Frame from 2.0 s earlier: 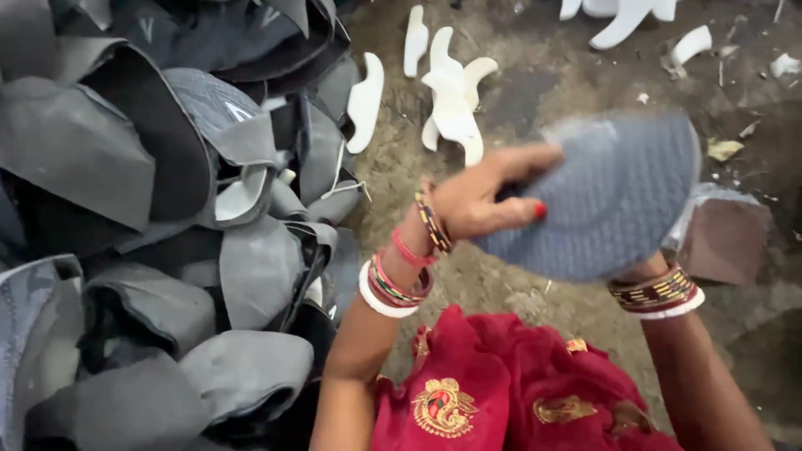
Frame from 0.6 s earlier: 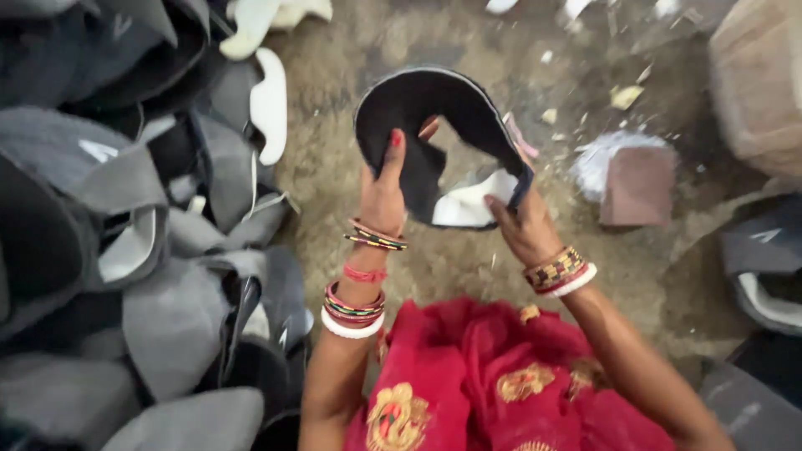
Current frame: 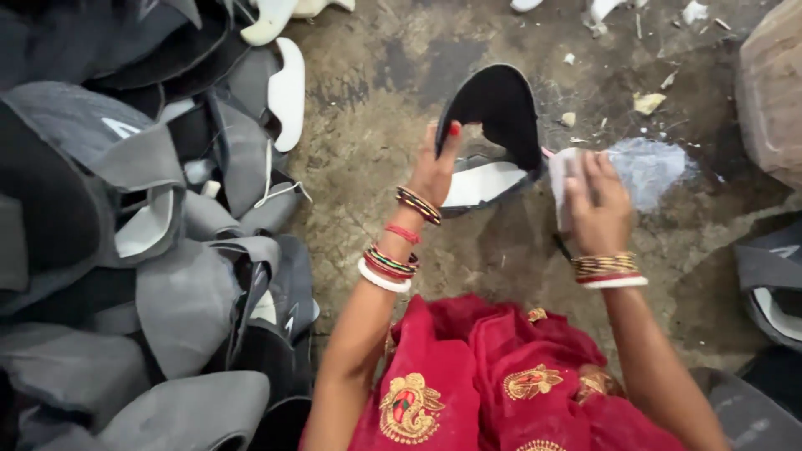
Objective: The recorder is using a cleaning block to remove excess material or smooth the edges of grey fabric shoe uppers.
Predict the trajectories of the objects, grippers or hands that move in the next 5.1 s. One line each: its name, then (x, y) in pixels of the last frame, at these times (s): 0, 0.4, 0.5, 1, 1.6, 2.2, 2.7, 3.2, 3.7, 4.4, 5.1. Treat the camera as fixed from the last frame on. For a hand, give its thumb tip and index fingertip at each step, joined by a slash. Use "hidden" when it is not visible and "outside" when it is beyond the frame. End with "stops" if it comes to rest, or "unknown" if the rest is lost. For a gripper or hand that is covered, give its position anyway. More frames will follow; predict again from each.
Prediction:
grey fabric shoe upper: (489, 138) (504, 142) (507, 150) (485, 172) (425, 169) (421, 161) (457, 153) (485, 163) (518, 107) (528, 94) (501, 129)
brown and white cleaning block: (570, 185) (483, 173) (483, 174) (456, 176) (421, 179) (399, 192) (442, 184) (480, 159) (528, 129) (513, 149) (501, 165)
left hand: (455, 128)/(456, 131) (474, 152)/(473, 136) (472, 157)/(472, 128) (467, 201)/(474, 165) (400, 195)/(389, 186) (404, 195)/(393, 173) (415, 195)/(411, 163) (448, 189)/(456, 150) (499, 105)/(500, 87) (520, 88)/(497, 71) (482, 135)/(478, 104)
right hand: (576, 187)/(603, 149) (477, 204)/(471, 168) (479, 217)/(471, 183) (476, 219)/(467, 196) (444, 198)/(425, 169) (438, 223)/(415, 190) (467, 221)/(445, 188) (470, 217)/(454, 190) (476, 181)/(465, 161) (485, 156)/(477, 131) (480, 211)/(463, 176)

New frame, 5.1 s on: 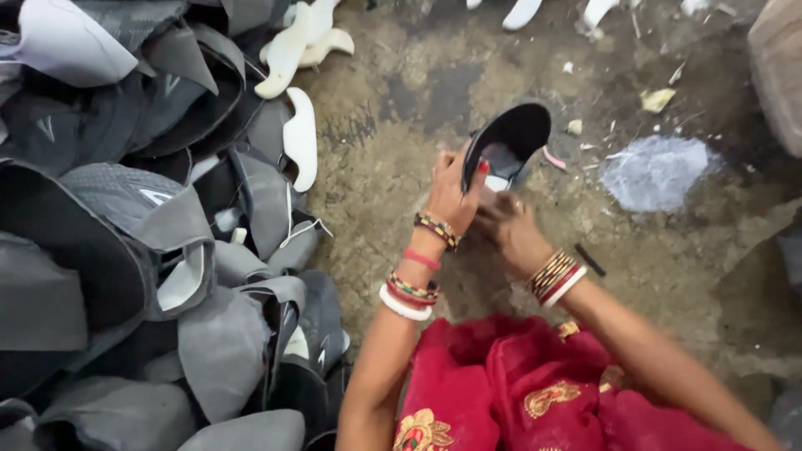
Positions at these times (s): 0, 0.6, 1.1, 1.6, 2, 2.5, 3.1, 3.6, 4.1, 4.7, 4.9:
grey fabric shoe upper: (505, 153) (455, 202) (482, 205) (462, 204) (422, 230) (415, 219) (431, 210) (426, 215) (426, 211) (425, 208) (446, 188)
brown and white cleaning block: (495, 203) (452, 218) (480, 234) (588, 70) (449, 167) (423, 177) (416, 174) (477, 169) (475, 185) (532, 153) (554, 179)
left hand: (485, 163)/(478, 134) (430, 226)/(417, 211) (448, 222)/(451, 194) (409, 244)/(394, 234) (428, 268)/(424, 232) (454, 259)/(439, 227) (436, 250)/(440, 228) (428, 241)/(436, 222) (429, 237)/(427, 231) (421, 223)/(418, 220) (412, 211)/(407, 210)
right hand: (496, 234)/(474, 201) (457, 232)/(437, 205) (475, 259)/(457, 243) (647, 72)/(586, 55) (479, 150)/(450, 135) (448, 177)/(429, 144) (427, 206)/(397, 184) (479, 202)/(456, 170) (488, 226)/(456, 195) (536, 167)/(533, 129) (561, 189)/(564, 144)

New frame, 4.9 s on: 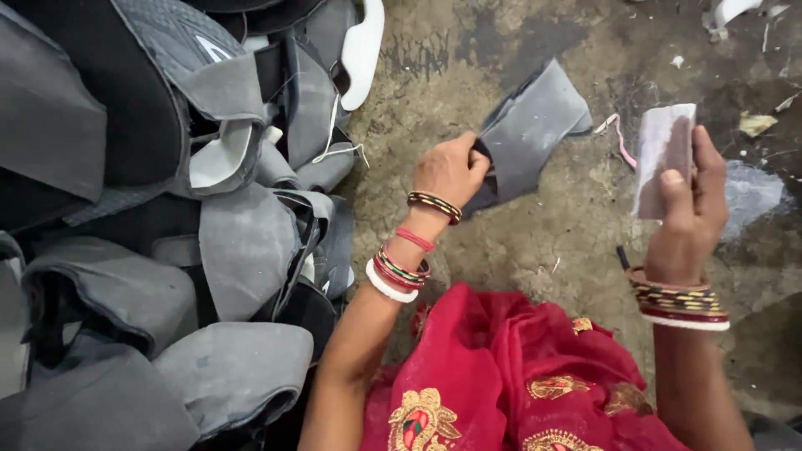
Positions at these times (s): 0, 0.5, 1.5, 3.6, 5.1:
grey fabric shoe upper: (524, 138) (487, 180) (506, 176) hidden hidden
grey fabric shoe upper: (311, 110) (311, 110) (311, 110) (304, 73) (708, 226)
brown and white cleaning block: (664, 160) (510, 109) (505, 181) (723, 252) hidden
left hand: (478, 150)/(472, 148) (467, 190)/(473, 174) (456, 206)/(471, 181) (326, 86)/(294, 75) (445, 84)/(442, 45)
right hand: (669, 172)/(693, 126) (512, 146)/(494, 113) (517, 220)/(484, 196) (687, 245)/(737, 227) (774, 264)/(790, 242)

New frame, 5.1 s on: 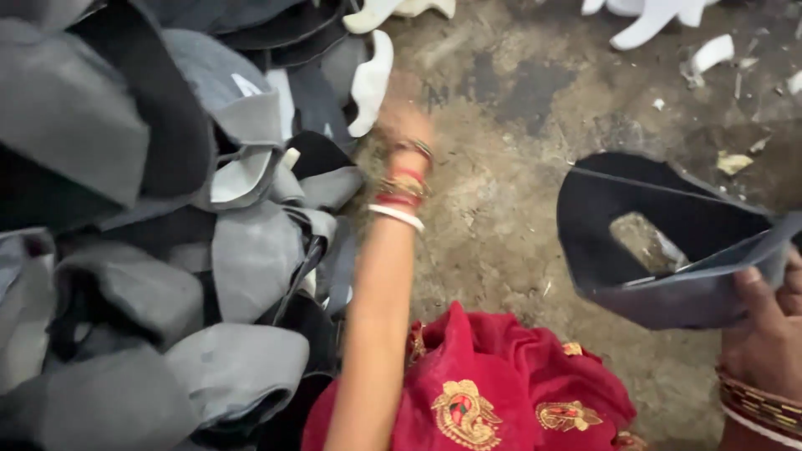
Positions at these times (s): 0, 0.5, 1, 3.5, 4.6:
grey fabric shoe upper: (670, 244) (694, 209) (725, 164) (570, 133) (569, 157)
brown and white cleaning block: hidden (751, 250) (751, 250) outside (569, 173)
left hand: (438, 116)/(436, 83) (372, 91)/(369, 103) (476, 155)/(458, 111) (531, 115)/(552, 123) (539, 158)/(543, 148)

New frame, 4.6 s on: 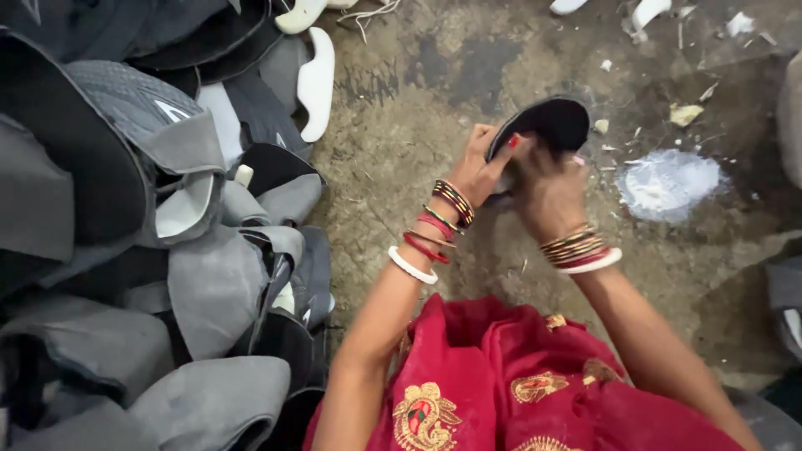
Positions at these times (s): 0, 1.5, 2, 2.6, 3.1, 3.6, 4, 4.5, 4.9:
grey fabric shoe upper: (539, 138) (473, 156) (507, 150) (474, 159) (522, 164) (538, 139) (542, 107) (549, 106) (529, 119)
brown and white cleaning block: (539, 160) (475, 173) (506, 184) (468, 174) hidden hidden hidden (522, 152) (496, 182)
left hand: (508, 145)/(510, 133) (438, 175)/(435, 173) (456, 167)/(440, 160) (445, 177)/(440, 175) (463, 187)/(450, 174) (506, 156)/(529, 113) (522, 103)/(529, 84) (533, 103)/(534, 81) (513, 133)/(512, 102)
right hand: (506, 189)/(506, 156) (477, 205)/(460, 173) (498, 212)/(478, 174) (476, 203)/(458, 166) (503, 190)/(490, 158) (476, 211)/(473, 177) (488, 184)/(481, 161) (499, 182)/(491, 162) (489, 221)/(474, 192)

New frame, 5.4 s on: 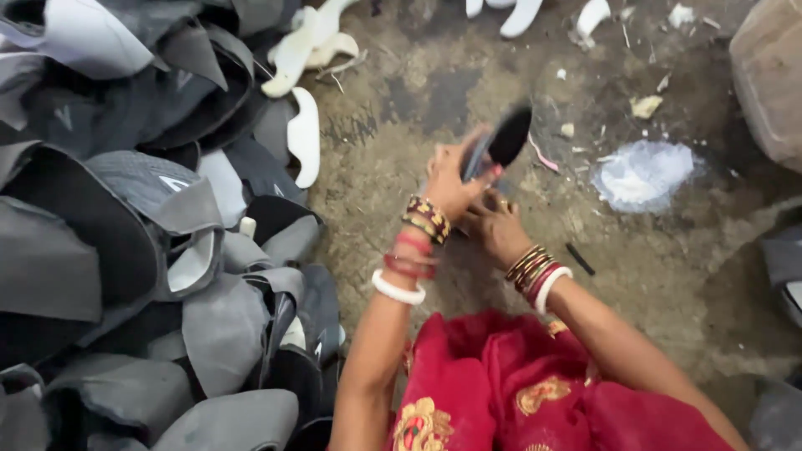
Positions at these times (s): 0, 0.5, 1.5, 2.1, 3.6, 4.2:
grey fabric shoe upper: (499, 150) (458, 170) (413, 193) (424, 192) (437, 168) (424, 189)
brown and white cleaning block: (521, 161) (601, 113) (445, 156) (423, 157) (488, 138) (408, 159)
left hand: (490, 158)/(479, 119) (422, 210)/(416, 182) (451, 234)/(434, 197) (433, 229)/(435, 203) (410, 177)/(409, 175) (410, 209)/(408, 189)
right hand: (477, 223)/(460, 203) (634, 120)/(601, 90) (463, 158)/(445, 136) (434, 194)/(407, 168) (489, 165)/(481, 121) (419, 174)/(387, 164)

